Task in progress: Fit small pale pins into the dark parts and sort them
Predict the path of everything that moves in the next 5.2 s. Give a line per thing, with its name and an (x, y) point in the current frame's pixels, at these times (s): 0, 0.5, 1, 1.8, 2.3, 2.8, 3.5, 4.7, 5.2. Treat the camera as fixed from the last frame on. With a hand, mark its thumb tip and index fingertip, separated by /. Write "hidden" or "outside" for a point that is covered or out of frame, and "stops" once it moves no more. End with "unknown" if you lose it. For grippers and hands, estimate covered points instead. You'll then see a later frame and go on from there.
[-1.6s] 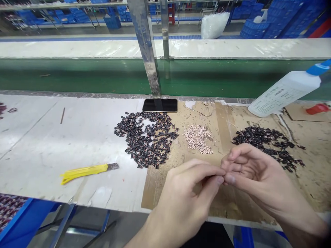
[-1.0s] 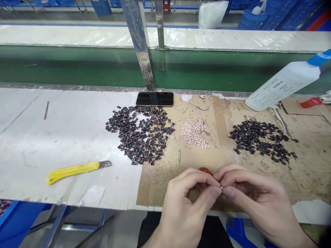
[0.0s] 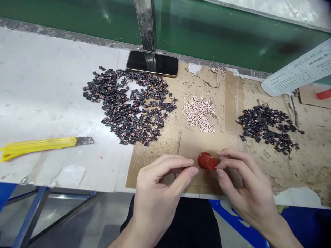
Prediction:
small dark plastic part: hidden (214, 175) (240, 189) (238, 189) hidden hidden hidden hidden hidden
small pale pin: (217, 168) (240, 179) (246, 190) (239, 188) hidden hidden hidden hidden hidden
small dark plastic part: hidden hidden hidden hidden hidden hidden (172, 116) hidden (223, 173)
left hand: (190, 167)/(197, 167) (212, 175)/(218, 174) (243, 188)/(236, 183) (260, 195)/(221, 195) (218, 152)/(215, 138) (168, 110)/(175, 114) (174, 115)/(173, 110) (231, 168)/(245, 173) (233, 178)/(246, 187)
right hand: (221, 168)/(219, 169) (237, 175)/(239, 181) (246, 186)/(248, 196) (235, 193)/(241, 197) unknown

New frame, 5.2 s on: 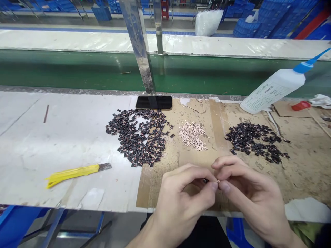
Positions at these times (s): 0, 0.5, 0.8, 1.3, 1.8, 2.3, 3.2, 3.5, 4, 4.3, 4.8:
small dark plastic part: (205, 181) (195, 182) (187, 179) (189, 177) (220, 196) (219, 198) (217, 195) (217, 197) (245, 183) (262, 175) (290, 161)
small pale pin: (218, 182) (226, 183) (211, 181) (209, 182) (221, 192) (217, 193) (212, 188) (218, 190) hidden hidden hidden
left hand: (213, 184)/(220, 190) (198, 184)/(201, 182) (184, 179)/(188, 175) (181, 177)/(190, 168) (212, 190)/(212, 183) (212, 193)/(209, 187) (214, 189)/(205, 197) (216, 188)/(205, 191) (170, 153)/(171, 145) (171, 136)/(176, 136) (166, 146)/(172, 143)
right hand: (218, 180)/(218, 185) (227, 182)/(226, 186) (217, 183)/(213, 183) (215, 184)/(211, 181) (221, 190)/(221, 195) (218, 195)/(218, 197) (212, 193)/(209, 190) (215, 195)/(222, 183) unknown

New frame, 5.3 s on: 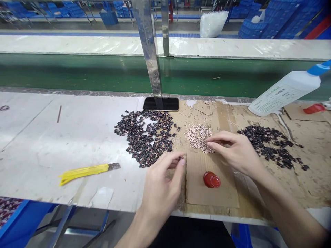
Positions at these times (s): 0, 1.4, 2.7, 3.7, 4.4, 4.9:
small dark plastic part: (181, 158) hidden (197, 185) (226, 197) (225, 199) (226, 195)
small pale pin: hidden (227, 183) (219, 186) (232, 198) (226, 199) hidden
left hand: (183, 163)/(188, 159) (223, 183)/(228, 189) (195, 186)/(200, 183) (226, 195)/(224, 191) (233, 204)/(220, 197) (231, 193)/(212, 200)
right hand: (208, 144)/(206, 146) (227, 183)/(228, 185) (223, 186)/(221, 187) (231, 197)/(234, 203) (228, 199)/(228, 204) (229, 203)/(228, 200)

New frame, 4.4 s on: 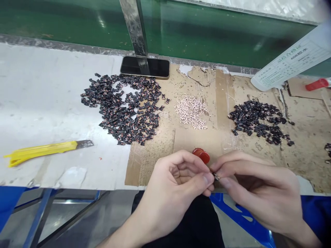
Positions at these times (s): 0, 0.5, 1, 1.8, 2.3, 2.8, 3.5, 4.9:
small dark plastic part: hidden hidden hidden (155, 125) (161, 135) hidden hidden (204, 169)
small pale pin: hidden hidden hidden hidden hidden (220, 136) (217, 157) (222, 170)
left hand: (225, 183)/(211, 176) (227, 173)/(201, 179) (153, 116)/(158, 107) (156, 122)/(157, 120) (158, 132)/(170, 132) (203, 139)/(212, 141) (207, 157)/(218, 160) (205, 167)/(201, 164)

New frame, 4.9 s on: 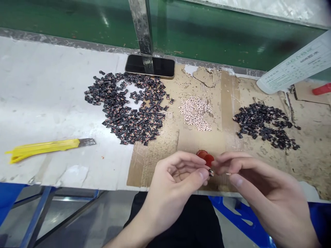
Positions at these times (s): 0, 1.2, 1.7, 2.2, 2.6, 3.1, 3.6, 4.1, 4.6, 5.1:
small dark plastic part: (211, 172) (226, 180) hidden hidden hidden hidden hidden hidden hidden hidden
small dark plastic part: hidden hidden hidden hidden hidden (163, 131) hidden hidden hidden (197, 161)
small pale pin: hidden hidden hidden hidden hidden hidden (217, 128) (228, 149) (229, 165) (220, 164)
left hand: (211, 171)/(207, 167) (243, 188)/(205, 184) (146, 121)/(148, 112) (138, 115)/(145, 117) (143, 113)/(139, 115) (167, 129)/(164, 126) (214, 140)/(215, 138) (222, 151)/(228, 155) (217, 166)/(226, 171) (197, 166)/(202, 162)

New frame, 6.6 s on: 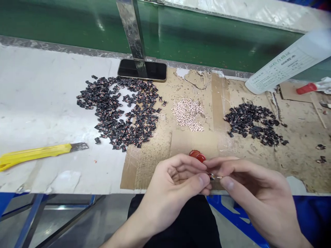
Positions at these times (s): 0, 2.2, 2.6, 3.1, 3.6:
small dark plastic part: hidden hidden (141, 122) (158, 134) hidden
left hand: (214, 176)/(208, 172) (139, 117)/(144, 118) (141, 122)/(140, 123) (164, 137)/(162, 134) (206, 147)/(217, 142)
right hand: (218, 178)/(218, 182) (277, 134)/(303, 115) (199, 124)/(193, 128) (199, 119)/(196, 120) (216, 145)/(219, 135)

